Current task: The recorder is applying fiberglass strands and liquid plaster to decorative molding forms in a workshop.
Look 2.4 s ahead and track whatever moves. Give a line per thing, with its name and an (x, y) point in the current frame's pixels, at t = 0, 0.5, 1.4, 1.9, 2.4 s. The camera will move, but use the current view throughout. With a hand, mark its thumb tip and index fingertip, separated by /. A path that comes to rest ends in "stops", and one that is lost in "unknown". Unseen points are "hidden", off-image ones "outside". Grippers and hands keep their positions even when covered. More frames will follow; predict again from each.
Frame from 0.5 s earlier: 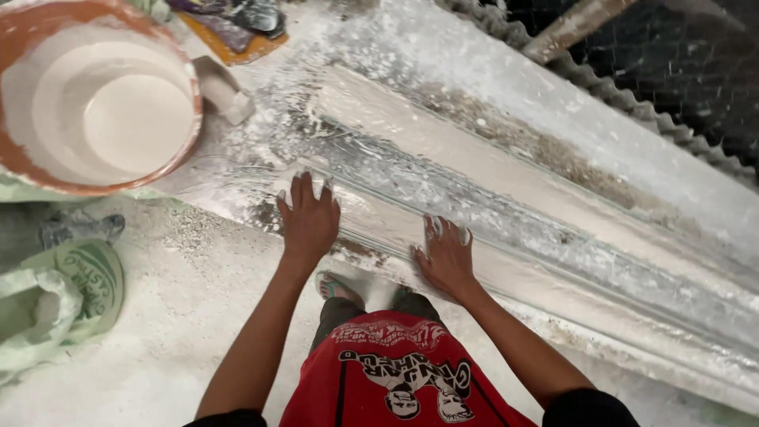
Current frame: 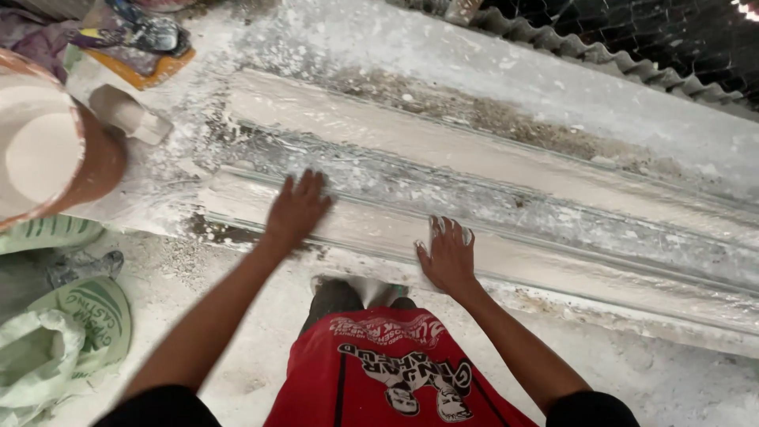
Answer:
left hand: (316, 208)/(325, 201) (385, 216)/(391, 213) (286, 135)/(281, 128) (234, 94)/(242, 86) (235, 94)/(241, 91)
right hand: (420, 246)/(434, 221) (450, 250)/(459, 228) (451, 217)/(452, 207) (375, 171)/(383, 153) (332, 136)/(333, 130)

